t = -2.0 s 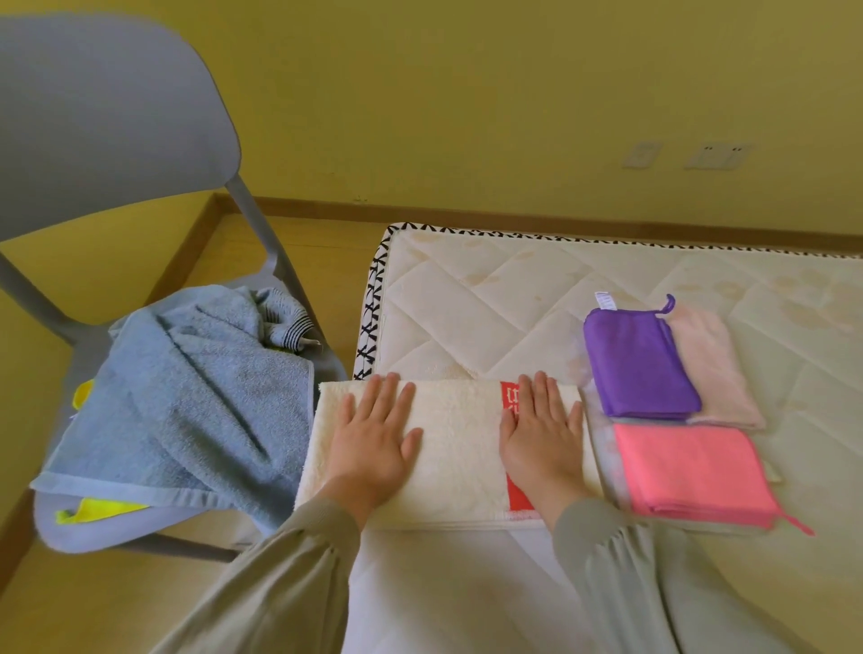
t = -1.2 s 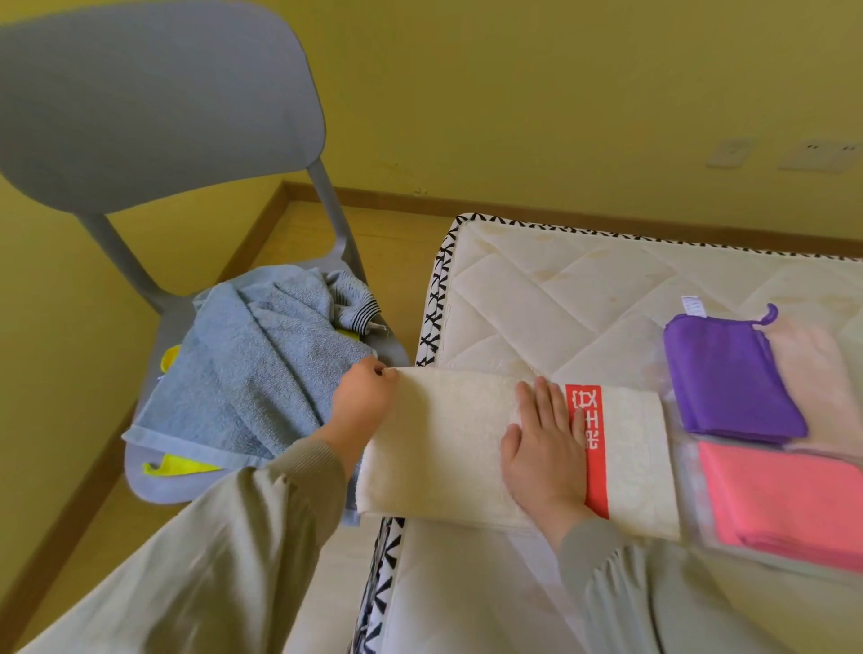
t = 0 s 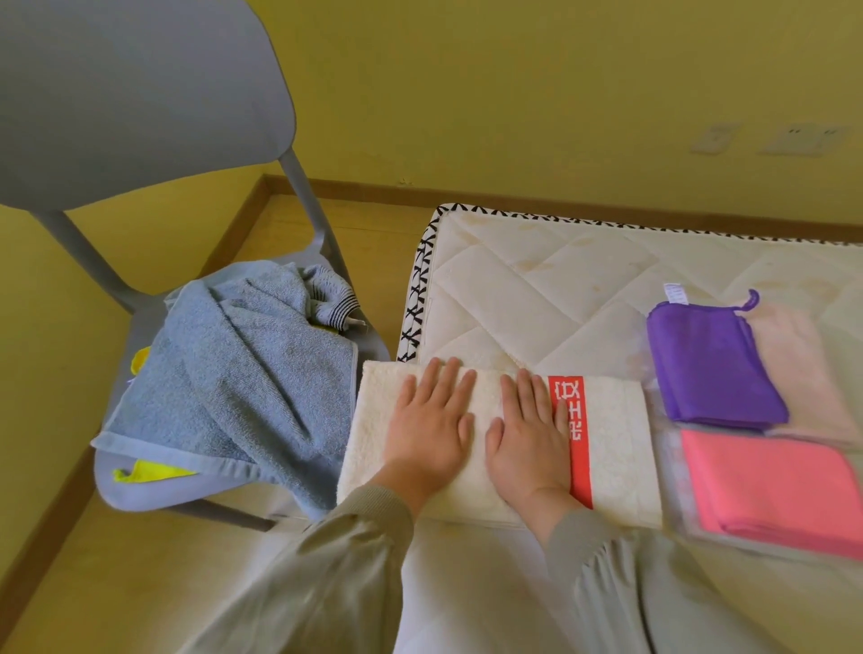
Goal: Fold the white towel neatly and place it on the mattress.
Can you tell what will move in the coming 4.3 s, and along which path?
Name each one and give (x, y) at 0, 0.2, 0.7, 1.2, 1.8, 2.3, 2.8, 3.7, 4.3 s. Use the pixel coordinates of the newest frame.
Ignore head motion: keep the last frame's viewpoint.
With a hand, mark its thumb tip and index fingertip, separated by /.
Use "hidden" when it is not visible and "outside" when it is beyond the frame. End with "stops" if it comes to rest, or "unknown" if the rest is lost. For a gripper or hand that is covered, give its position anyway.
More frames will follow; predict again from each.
white towel with red stripe: (496, 445) (499, 444) (495, 445) (462, 448) (518, 438) (616, 390) (621, 552) (516, 475) (516, 495)
left hand: (469, 410)/(468, 367) (466, 409)/(462, 363) (423, 411)/(413, 365) (368, 421)/(359, 395) (434, 405)/(419, 394) (453, 298)/(433, 279) (578, 287)/(531, 245) (426, 345)/(434, 346) (444, 387)/(439, 378)
right hand: (498, 416)/(508, 372) (525, 410)/(532, 368) (506, 396)/(495, 349) (384, 380)/(392, 367) (452, 336)/(472, 316) (677, 179)/(739, 158) outside (549, 330)/(583, 350) (548, 376)/(548, 371)

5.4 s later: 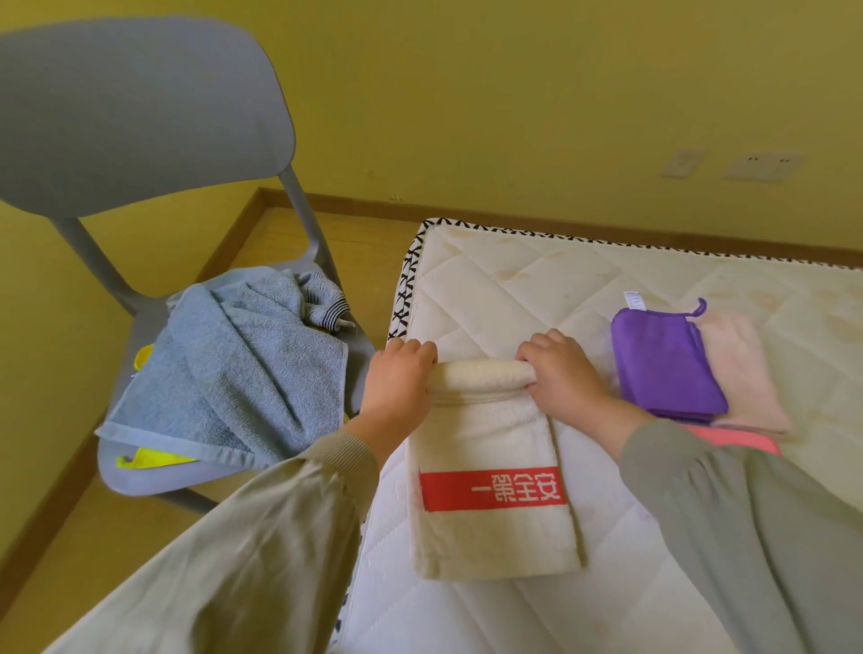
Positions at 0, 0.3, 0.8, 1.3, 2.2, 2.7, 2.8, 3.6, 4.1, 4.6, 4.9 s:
white towel with red stripe: (488, 463) (491, 482) (491, 483) (491, 480) (491, 465) (492, 468) (492, 468) (492, 452) (485, 468) (491, 476) (486, 477)
left hand: (407, 377)/(429, 359) (393, 439)/(422, 425) (442, 446)/(437, 416) (408, 434)/(428, 425) (417, 445)/(444, 425) (455, 435)/(448, 430) (453, 442)/(444, 417) (459, 478)/(454, 442) (479, 466)/(467, 415) (481, 486)/(460, 438) (465, 512)/(452, 429)
right hand: (539, 380)/(519, 368) (568, 434)/(538, 423) (515, 435)/(514, 407) (554, 434)/(531, 420) (559, 441)/(532, 426) (510, 431)/(516, 420) (520, 419)/(519, 421) (544, 489)/(532, 452) (496, 461)/(496, 449) (516, 471)/(518, 450) (511, 464)/(511, 433)

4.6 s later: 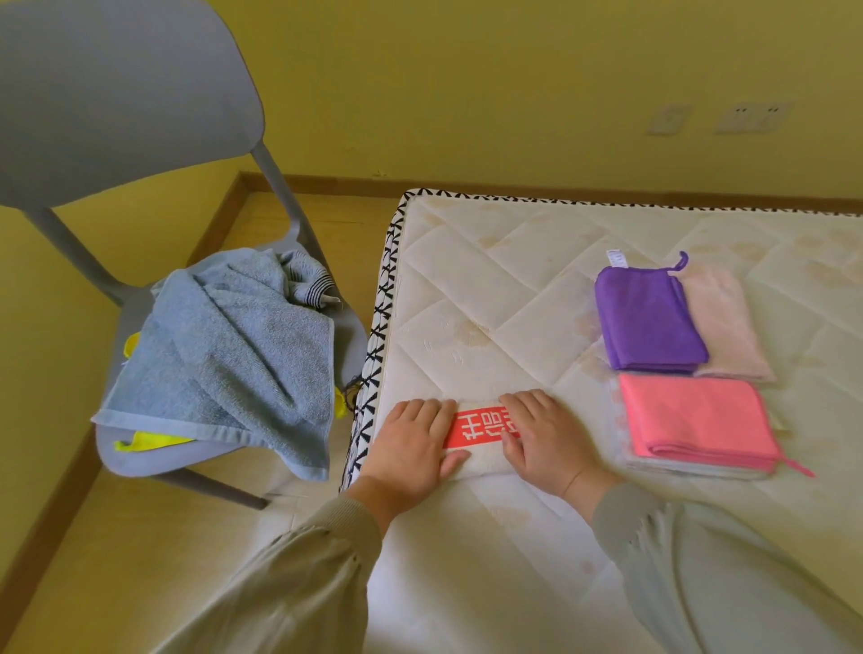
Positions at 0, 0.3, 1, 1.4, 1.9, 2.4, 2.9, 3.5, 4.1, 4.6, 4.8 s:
white towel with red stripe: (480, 437) (481, 445) (493, 457) (484, 475) (500, 501) (661, 447) outside outside outside outside outside
folded pink and grey cloth stack: (697, 423) (697, 423) (697, 423) (697, 423) (697, 423) (697, 423) (646, 425) (615, 418) (653, 420) (650, 430) (650, 429)
left hand: (470, 446)/(449, 403) (456, 472)/(441, 395) (435, 485)/(436, 395) (429, 487)/(429, 416) (423, 482)/(444, 418) (476, 416)/(476, 396) (652, 416)/(639, 433) (567, 408)/(563, 421) (633, 427)/(628, 422) (622, 443)/(599, 429) (617, 442)/(592, 425)
right hand: (503, 430)/(506, 411) (499, 424)/(499, 395) (551, 439)/(541, 428) (467, 471)/(458, 419) (472, 503)/(472, 459) (529, 407)/(525, 393) (683, 374)/(680, 372) (744, 413)/(713, 400) (763, 454)/(732, 445) (743, 455)/(732, 452) (744, 440)/(747, 438)

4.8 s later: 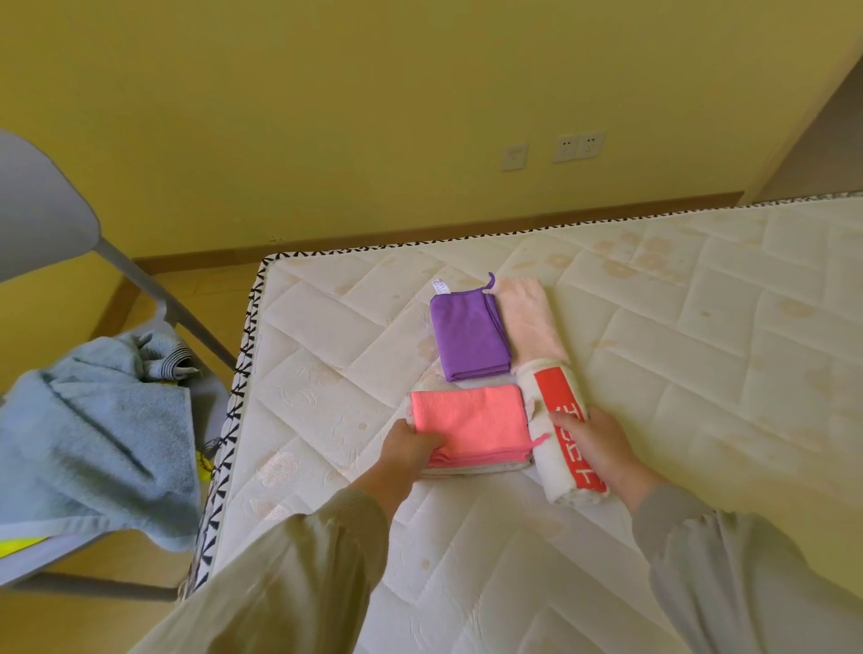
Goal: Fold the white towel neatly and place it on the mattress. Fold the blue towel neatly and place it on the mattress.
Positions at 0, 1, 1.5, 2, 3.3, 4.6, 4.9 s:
white towel with red stripe: (561, 430) (544, 426) (524, 442) (524, 442) (542, 433) (528, 434) hidden
folded pink and grey cloth stack: (471, 427) (473, 427) (464, 426) (472, 437) (493, 443) (507, 404) (507, 404)
left hand: (443, 445)/(430, 434) (477, 438)/(480, 397) (405, 424)/(379, 397) (430, 437)/(418, 444) (457, 420)/(453, 421) (216, 423)/(228, 397) (88, 457)/(101, 424)
right hand: (547, 419)/(556, 417) (538, 409)/(533, 378) (476, 398)/(481, 393) (463, 427)/(466, 406) (534, 393)/(545, 369) (302, 389)/(310, 357) (179, 412)/(195, 378)

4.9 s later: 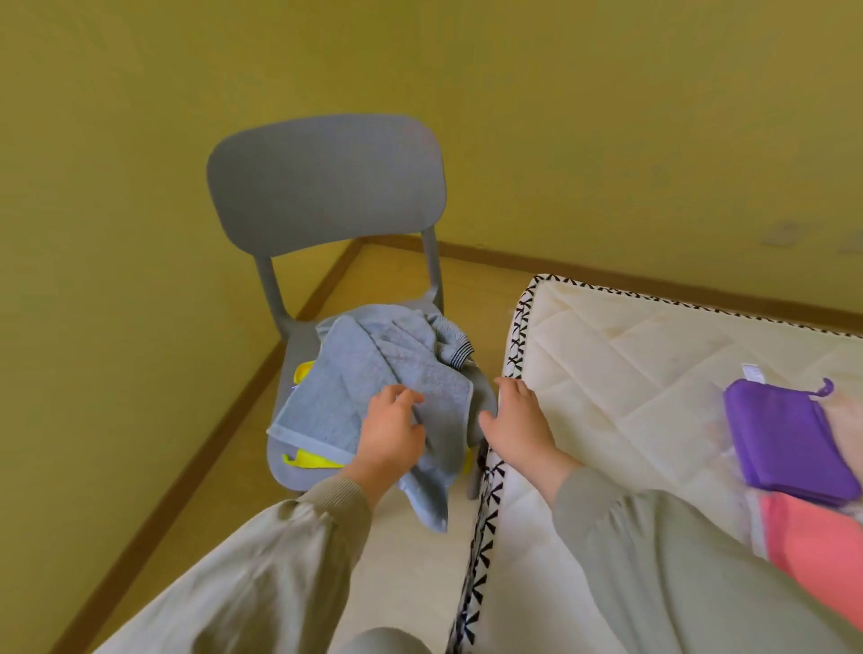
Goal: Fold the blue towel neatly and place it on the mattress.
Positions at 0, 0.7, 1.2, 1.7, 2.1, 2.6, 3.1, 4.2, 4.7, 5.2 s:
blue towel: (378, 388) (383, 393) (415, 308) (501, 328) (526, 308) (644, 265) (777, 174) (820, 203) (848, 124) hidden
left hand: (409, 420)/(417, 392) (401, 396)/(394, 367) (412, 265)/(402, 249) outside outside unknown
right hand: (486, 409)/(495, 380) (452, 367)/(457, 380) (458, 148)/(446, 162) outside (655, 196)/outside unknown

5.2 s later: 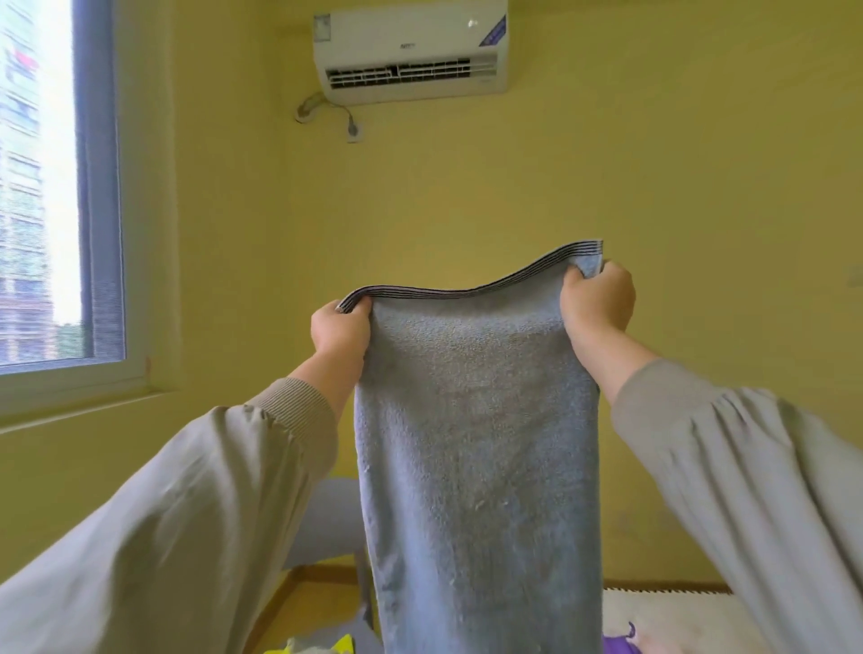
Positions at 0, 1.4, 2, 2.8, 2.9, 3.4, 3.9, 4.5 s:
blue towel: (479, 472) outside outside outside outside outside outside outside
left hand: (363, 294)/(366, 309) (401, 562)/(402, 574) (411, 571)/(427, 586) outside outside outside (408, 578)/(406, 573) outside
right hand: (581, 269)/(579, 283) (532, 535)/(535, 545) (557, 562)/(555, 573) outside outside/(529, 641) (530, 651)/(531, 638) (517, 568)/(516, 567) outside/(509, 646)

